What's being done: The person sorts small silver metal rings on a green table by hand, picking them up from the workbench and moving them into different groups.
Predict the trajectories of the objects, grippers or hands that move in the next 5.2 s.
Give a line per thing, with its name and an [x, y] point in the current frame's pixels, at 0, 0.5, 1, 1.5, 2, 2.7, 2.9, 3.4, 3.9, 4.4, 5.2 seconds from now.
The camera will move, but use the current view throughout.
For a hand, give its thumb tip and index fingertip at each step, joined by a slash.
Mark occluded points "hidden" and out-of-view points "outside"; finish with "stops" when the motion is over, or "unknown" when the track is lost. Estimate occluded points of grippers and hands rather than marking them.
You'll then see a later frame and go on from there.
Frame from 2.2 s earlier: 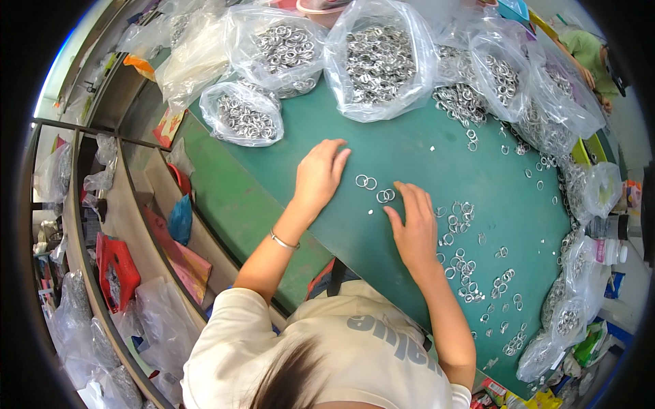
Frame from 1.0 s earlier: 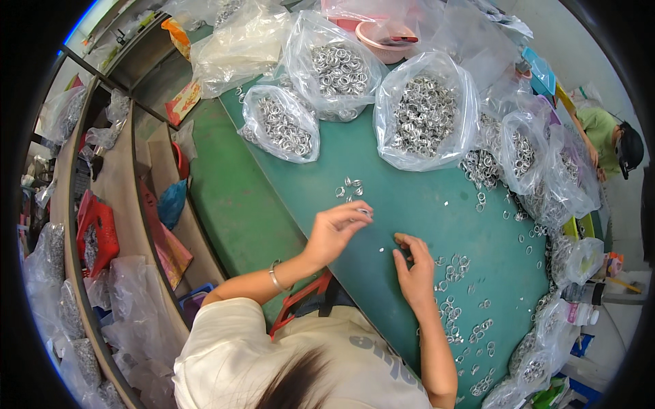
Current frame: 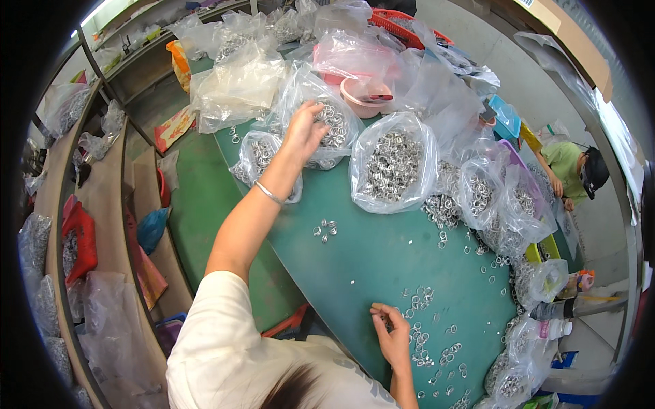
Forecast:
cluster of ornamented silver rings: [325, 230] [328, 230] [341, 229] [376, 299] [395, 311] [404, 315] [406, 317] [401, 310] [431, 316] [420, 331] [418, 334]
ornamented silver ring: hidden hidden hidden [389, 294] [425, 312] [439, 322] [438, 325] [544, 298] hidden hidden hidden
left hand: [320, 110]/[317, 104] [328, 238]/[335, 212] [344, 234]/[347, 225] [388, 288]/[397, 300] [405, 294]/[416, 311] [417, 291]/[427, 313] [420, 302]/[428, 314] [412, 306]/[420, 306] [442, 328]/[453, 313] [437, 343]/[448, 336] [435, 345]/[446, 343]
right hand: [374, 317]/[374, 306] [370, 311]/[370, 299] [366, 307]/[365, 295] [389, 300]/[395, 283] [423, 310]/[432, 298] [434, 320]/[436, 313] [434, 322]/[436, 315] [539, 301]/[543, 298] [482, 325]/[471, 317] [445, 346]/[434, 329] [446, 349]/[435, 330]

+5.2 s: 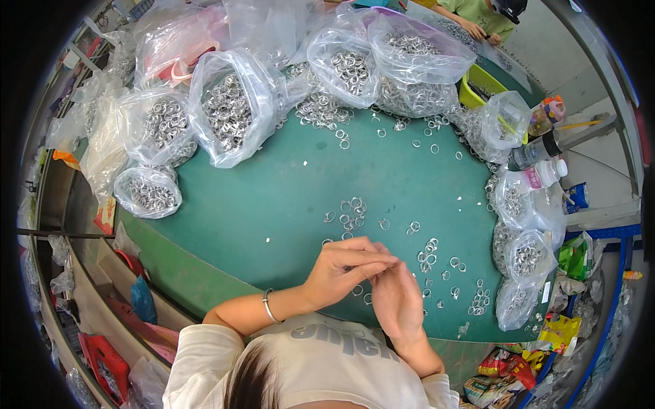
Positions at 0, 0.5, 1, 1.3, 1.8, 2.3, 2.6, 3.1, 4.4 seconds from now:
cluster of ornamented silver rings: [351, 264] [351, 266] [352, 266] [353, 265] [354, 264] [355, 267] [353, 267] hidden [274, 237]
left hand: [381, 267]/[393, 258] [380, 273]/[386, 256] [375, 277]/[372, 270] [376, 274]/[371, 266] [378, 280]/[375, 267] [384, 272]/[391, 263] [382, 273]/[390, 262] [369, 268]/[378, 256] [368, 259]/[373, 247]
right hand: [402, 263]/[376, 246] [411, 261]/[381, 259] [404, 271]/[375, 266] [402, 273]/[374, 267] [391, 278]/[377, 272] [394, 272]/[379, 260] [389, 271]/[376, 255] [391, 278]/[381, 273] [386, 269]/[392, 252]

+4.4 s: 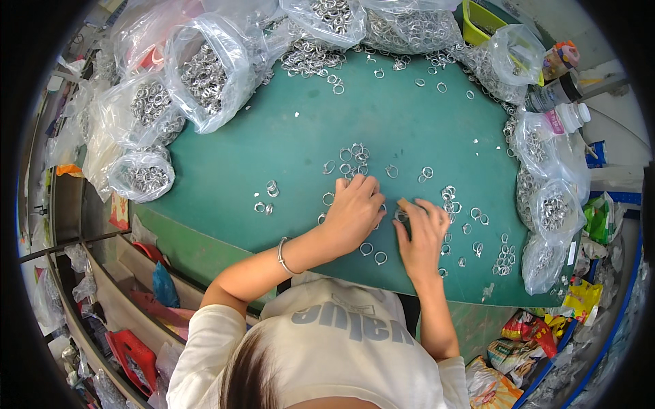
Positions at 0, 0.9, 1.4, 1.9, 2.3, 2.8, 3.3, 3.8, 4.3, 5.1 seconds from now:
handful of silver rings: [375, 253] [375, 253] [371, 252] [356, 228] [370, 239] [388, 254] [333, 283] hidden hidden [427, 218]
small clump of silver rings: hidden [330, 220] [330, 220] [313, 218] stops
left hand: [378, 213]/[382, 200] [292, 189]/[295, 175] [321, 231]/[325, 201] [312, 229]/[314, 206] [309, 225]/[314, 206] [339, 281]/[354, 286] [346, 266]/[354, 279] [419, 237]/[421, 227] [418, 224]/[421, 220] [446, 222]/[447, 222]
right hand: [399, 224]/[404, 204] [391, 239]/[391, 228] [366, 262]/[366, 238] [355, 239]/[355, 214] [356, 251]/[350, 232] [383, 251]/[385, 229] [372, 292]/[378, 272] [459, 247]/[484, 230] [452, 227]/[464, 209] [461, 232]/[466, 211]

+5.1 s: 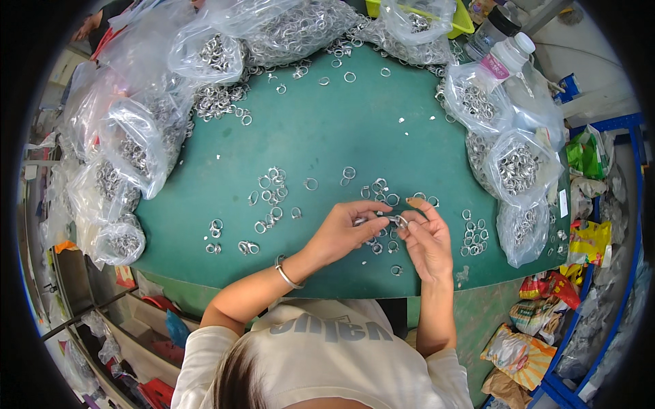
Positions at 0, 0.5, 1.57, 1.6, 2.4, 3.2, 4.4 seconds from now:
handful of silver rings: [361, 220] [358, 231] [345, 254] [346, 253] [353, 247] [360, 251] [395, 229]
silver ring: [400, 221] [386, 228] [386, 256] [386, 256] [382, 255] [389, 251] [428, 241]
left hand: [384, 219]/[389, 217] [383, 233]/[388, 218] [372, 253]/[377, 248] [373, 254]/[377, 247] [380, 246]/[377, 250] [387, 253]/[392, 249] [415, 231]/[416, 236]
right hand: [405, 224]/[408, 200] [389, 240]/[394, 223] [389, 249]/[400, 231] [389, 249]/[400, 232] [386, 261]/[393, 257] [398, 254]/[409, 243] [431, 238]/[438, 227]

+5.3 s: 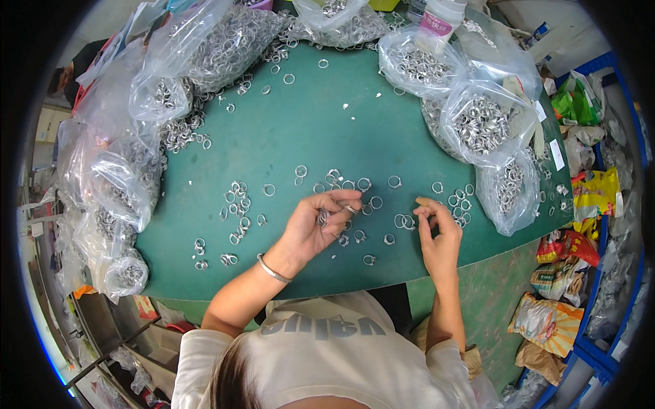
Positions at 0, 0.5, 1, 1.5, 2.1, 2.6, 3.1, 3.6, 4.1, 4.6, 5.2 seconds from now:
handful of silver rings: [325, 218] [327, 234] [338, 237] [314, 176] [268, 221] hidden hidden hidden hidden hidden hidden
left hand: [337, 203]/[357, 189] [334, 197]/[342, 218] [349, 212]/[366, 198] [284, 143]/[330, 133] [259, 195]/[269, 197] [94, 227]/[89, 224] outside [313, 192]/[316, 166] [356, 153]/[363, 158] [352, 44]/[352, 15] [312, 211]/[315, 196]
right hand: [419, 220]/[419, 204] [409, 221]/[411, 202] [381, 230]/[392, 198] [401, 229]/[409, 207] [388, 214]/[393, 194] [398, 205]/[404, 184] [394, 213]/[401, 189] [374, 181]/[363, 167] [383, 170]/[385, 152] [374, 180]/[370, 159] [396, 224]/[395, 203]

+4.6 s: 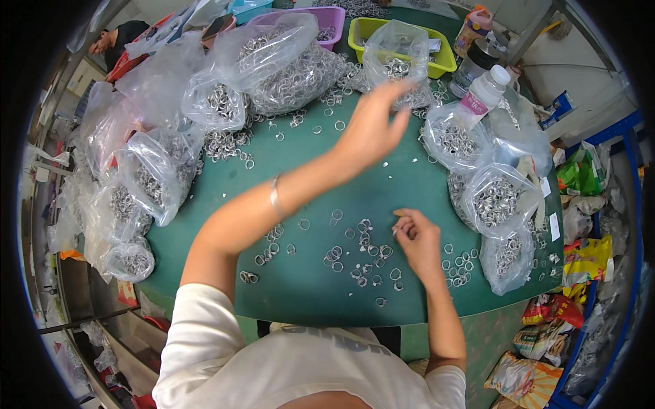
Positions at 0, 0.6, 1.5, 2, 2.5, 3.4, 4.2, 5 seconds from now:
bunch of silver rings: hidden [368, 264] [362, 278] [358, 285] [354, 281] [347, 275] [497, 196] hidden
left hand: [405, 113]/[411, 85] [336, 251]/[342, 238] [393, 245]/[401, 237] [367, 286]/[377, 288] [353, 282]/[355, 270] [344, 282]/[345, 275] [491, 201]/[496, 194] [334, 250]/[339, 239]
right hand: [394, 233]/[394, 214] [406, 273]/[409, 256] [401, 276]/[414, 250] [394, 280]/[401, 266] [397, 274]/[405, 254] [379, 285]/[386, 266] [509, 212]/[523, 197] [392, 239]/[392, 223]

